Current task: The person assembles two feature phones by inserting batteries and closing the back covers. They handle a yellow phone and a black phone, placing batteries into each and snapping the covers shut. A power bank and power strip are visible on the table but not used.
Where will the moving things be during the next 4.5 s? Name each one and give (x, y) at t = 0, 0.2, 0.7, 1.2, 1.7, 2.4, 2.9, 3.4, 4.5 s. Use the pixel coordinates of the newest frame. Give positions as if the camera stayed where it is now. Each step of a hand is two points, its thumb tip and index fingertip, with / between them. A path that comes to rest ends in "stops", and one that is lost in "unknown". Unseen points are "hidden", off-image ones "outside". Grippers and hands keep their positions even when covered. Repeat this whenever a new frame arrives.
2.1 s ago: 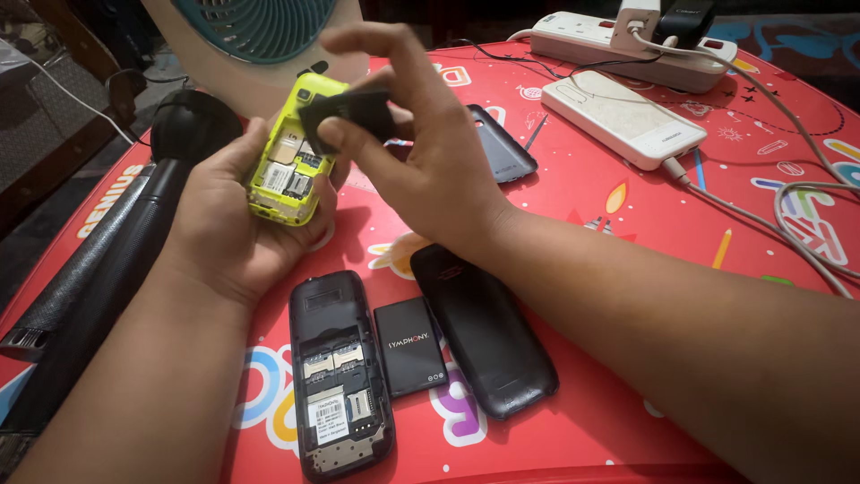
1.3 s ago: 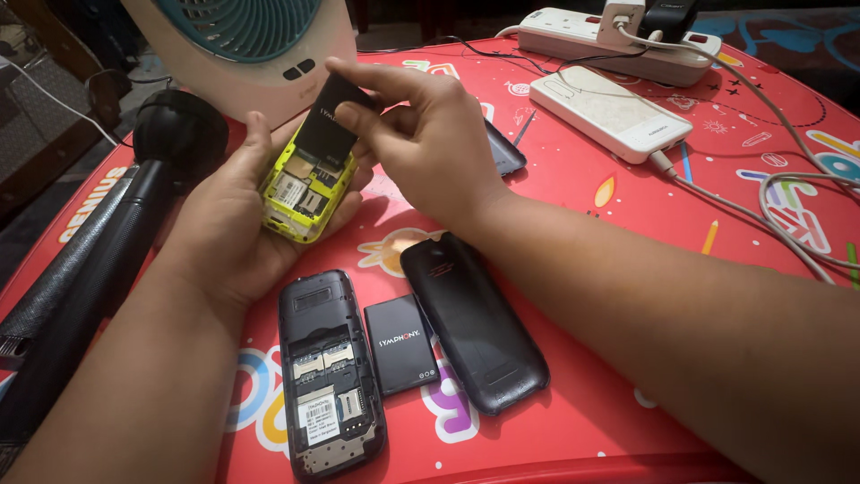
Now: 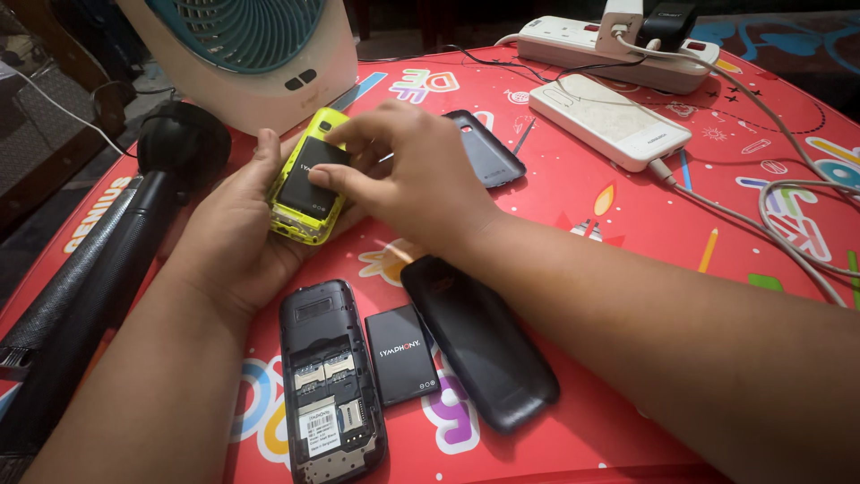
yellow feature phone: (313, 177) (310, 185) (293, 179) (305, 180) (307, 181) (308, 185) (299, 176) (306, 179) (308, 182)
black phone battery: (313, 179) (305, 185) (316, 123) (322, 150) (313, 171) (307, 200) (299, 187) (339, 143) (313, 167)
left hand: (260, 126)/(338, 133) (259, 134)/(319, 151) (212, 123)/(307, 138) (235, 122)/(324, 125) (258, 129)/(324, 132) (268, 139)/(312, 124) (248, 131)/(301, 132) (255, 139)/(312, 139) (264, 130)/(319, 137)
right hand: (317, 179)/(334, 140) (308, 200)/(319, 154) (303, 163)/(293, 96) (337, 141)/(319, 100) (326, 161)/(310, 117) (329, 183)/(290, 156) (313, 206)/(304, 142) (325, 146)/(336, 78) (325, 162)/(310, 124)

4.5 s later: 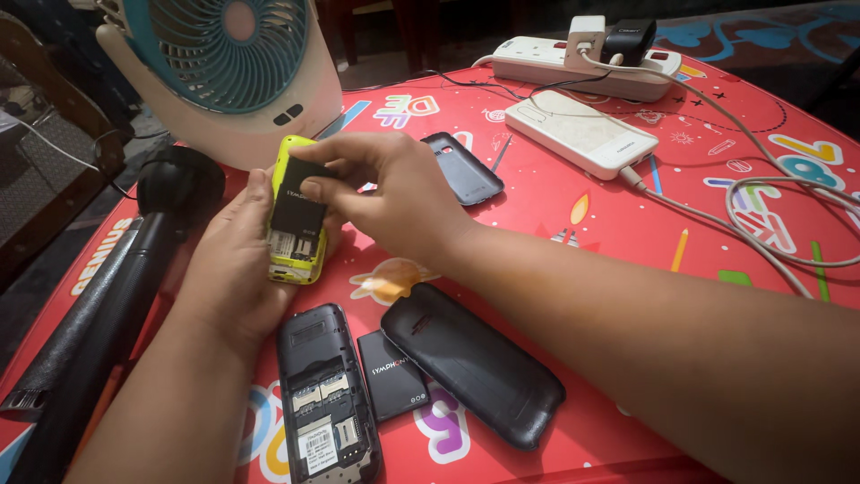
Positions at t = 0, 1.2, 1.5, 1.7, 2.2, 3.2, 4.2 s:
yellow feature phone: (300, 211) (307, 211) (280, 245) (278, 265) (226, 309) stops
black phone battery: (302, 198) (312, 233) (281, 251) (274, 267) (227, 300) stops
black feature phone: (327, 397) (327, 397) (327, 397) (327, 397) (327, 397) (293, 278) (326, 318)
black phone battery: (392, 372) (392, 372) (392, 372) (392, 372) (392, 372) (407, 243) (337, 319)
large black phone back cover: (472, 364) (472, 364) (472, 364) (476, 378) (469, 293) hidden (572, 337)
left hand: (255, 166)/(308, 168) (306, 180)/(319, 171) (273, 201)/(249, 193) (264, 212)/(257, 213) (364, 432)/(172, 326) (286, 296)/(312, 266) (267, 288)/(346, 267)
right hand: (314, 193)/(298, 158) (377, 91)/(358, 83) (394, 232)/(396, 225) (398, 392)/(378, 300) (414, 389)/(398, 270) (419, 251)/(398, 208) (328, 323)/(318, 268)

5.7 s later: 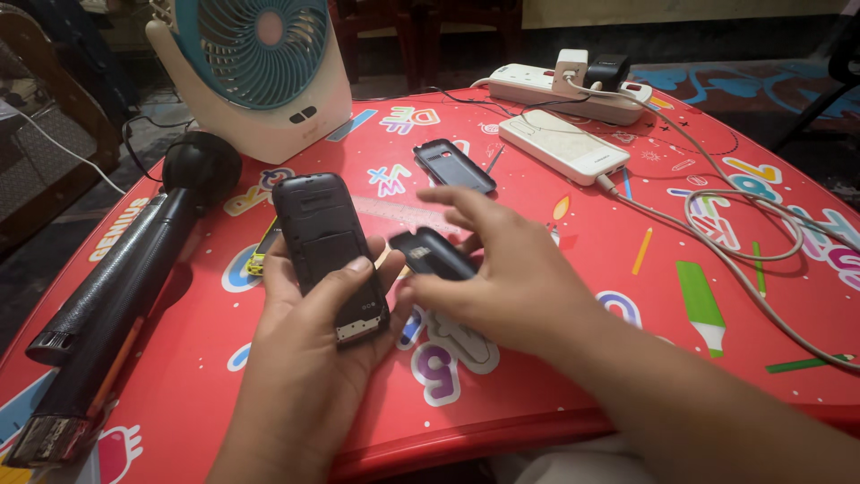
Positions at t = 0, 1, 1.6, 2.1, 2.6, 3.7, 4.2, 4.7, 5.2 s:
yellow feature phone: (265, 249) (265, 249) (265, 249) (265, 249) (265, 249) (265, 249) (265, 249) (282, 177) (210, 158)
black phone battery: (280, 228) (280, 228) (280, 228) (280, 228) (280, 228) (280, 228) (280, 228) (276, 191) (229, 170)
black feature phone: (331, 258) (347, 267) (339, 260) (307, 299) (303, 305) (352, 257) (361, 277) (394, 292) (394, 292)
large black phone back cover: (437, 258) (351, 263) (341, 255) (307, 299) (303, 305) (352, 257) (361, 277) (394, 292) (394, 292)
dark back cover with camera cutout: (454, 169) (454, 169) (454, 169) (454, 169) (454, 169) (454, 169) (454, 169) (444, 139) (396, 171)
left hand: (348, 261)/(320, 224) (291, 242)/(393, 224) (291, 248)/(379, 226) (239, 251)/(304, 222) (235, 244)/(304, 219) (336, 253)/(331, 218) (305, 234)/(259, 192) (302, 221)/(284, 208) (219, 117)/(231, 131)
right hand: (413, 291)/(425, 196) (340, 289)/(340, 214) (328, 309)/(369, 203) (324, 313)/(344, 208) (341, 349)/(350, 324) (379, 271)/(371, 270) (408, 300)/(409, 273) (420, 194)/(448, 159) (412, 190)/(401, 176)

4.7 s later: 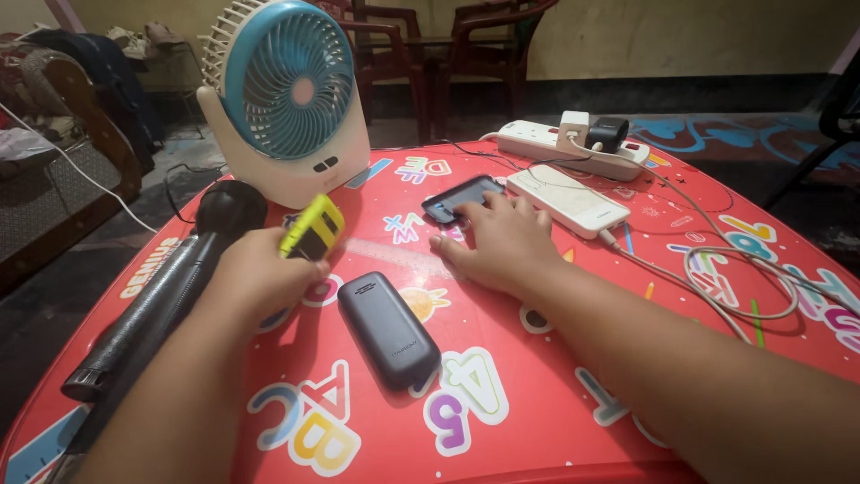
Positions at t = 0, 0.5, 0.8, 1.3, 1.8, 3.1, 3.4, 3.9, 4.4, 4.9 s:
yellow feature phone: (312, 231) (255, 221) (287, 234) (356, 272) (362, 249) (397, 252) (413, 252) (385, 232) stops
black phone battery: (308, 246) (274, 233) (304, 244) hidden hidden hidden hidden hidden hidden hidden
dark back cover with camera cutout: (461, 199) (418, 229) (420, 244) (408, 270) (389, 235) (401, 237) hidden hidden hidden hidden
left hand: (324, 269)/(307, 256) (261, 178)/(268, 189) (224, 200)/(296, 201) (295, 244)/(353, 238) (319, 217)/(359, 229) (368, 236)/(359, 220) (370, 231)/(375, 223) (364, 238)/(341, 214) (370, 245)/(338, 221) (382, 245)/(358, 229)
right hand: (436, 246)/(463, 213) (430, 244)/(419, 230) (446, 204)/(446, 165) (401, 245)/(393, 228) (397, 256)/(382, 237) (389, 281)/(372, 231) (402, 257)/(393, 229) (402, 279)/(389, 234) (403, 266)/(390, 231) (419, 234)/(394, 210)

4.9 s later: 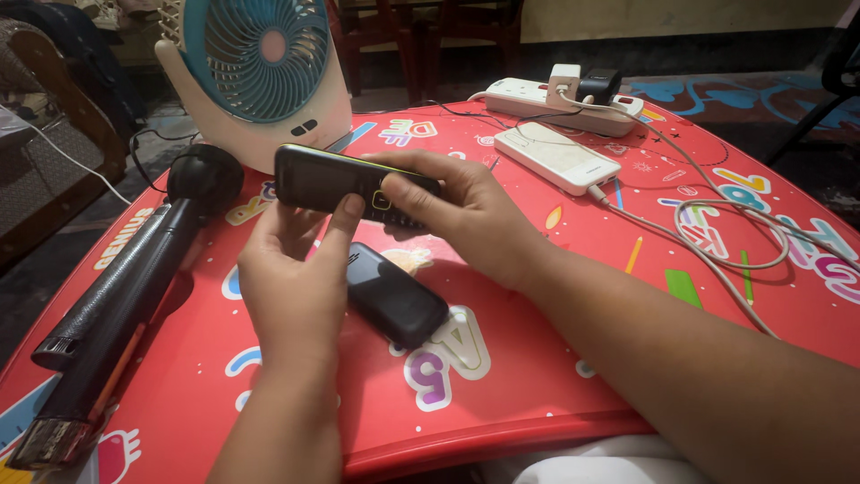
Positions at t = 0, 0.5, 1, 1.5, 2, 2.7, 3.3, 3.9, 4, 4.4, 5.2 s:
yellow feature phone: (357, 187) (346, 211) (422, 235) (420, 253) (412, 267) stops
black feature phone: (394, 296) (394, 296) (391, 288) (387, 285) (380, 286) (361, 328) stops
large black phone back cover: (394, 296) (394, 296) (391, 288) (387, 285) (380, 286) (361, 328) stops
dark back cover with camera cutout: hidden (349, 205) (422, 235) (420, 253) (412, 267) stops
white power bank: (556, 156) (556, 156) (556, 156) (556, 156) (556, 156) (493, 177) (450, 186) (447, 181) (450, 171) (381, 242) (356, 252)
left hand: (355, 200)/(330, 185) (345, 223)/(327, 189) (393, 272)/(321, 211) (388, 268)/(345, 232) (430, 289)/(360, 225) (430, 287)/(359, 225) (429, 287)/(360, 227) (419, 283)/(351, 230) (400, 249)/(339, 213) (254, 200)/(299, 197) (252, 213)/(275, 205)
right hand: (392, 186)/(367, 163) (387, 248)/(359, 207) (413, 249)/(413, 188) (412, 263)/(422, 225) (479, 209)/(476, 185) (504, 222)/(518, 143) (473, 225)/(494, 153) (467, 201)/(474, 189) (469, 187)/(469, 180) (447, 276)/(405, 194) (450, 268)/(459, 284)

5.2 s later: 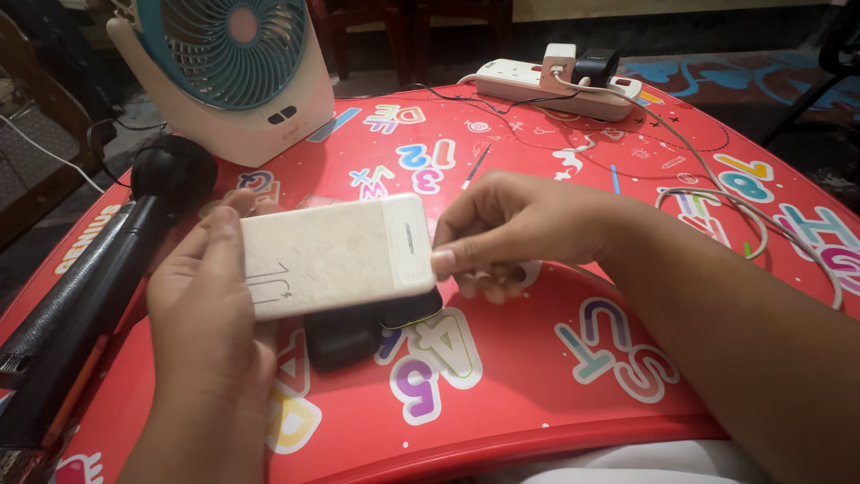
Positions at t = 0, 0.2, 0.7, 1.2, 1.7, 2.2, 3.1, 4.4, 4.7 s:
white power bank: (336, 255) (340, 255) (347, 255) (401, 237) (503, 134) (517, 141) (515, 151) stops
left hand: (223, 211)/(250, 201) (219, 211)/(247, 198) (231, 206)/(265, 189) (278, 187)/(301, 184) (93, 265)/(81, 260) (88, 288)/(75, 284) (186, 257)/(139, 238) (190, 123)/(113, 104) (196, 106)/(163, 96)
right hand: (442, 269)/(452, 285) (432, 268)/(449, 286) (442, 273)/(441, 274) (461, 192)/(465, 221) (551, 116)/(548, 136) (554, 136)/(569, 166) (528, 189)/(565, 177) stops

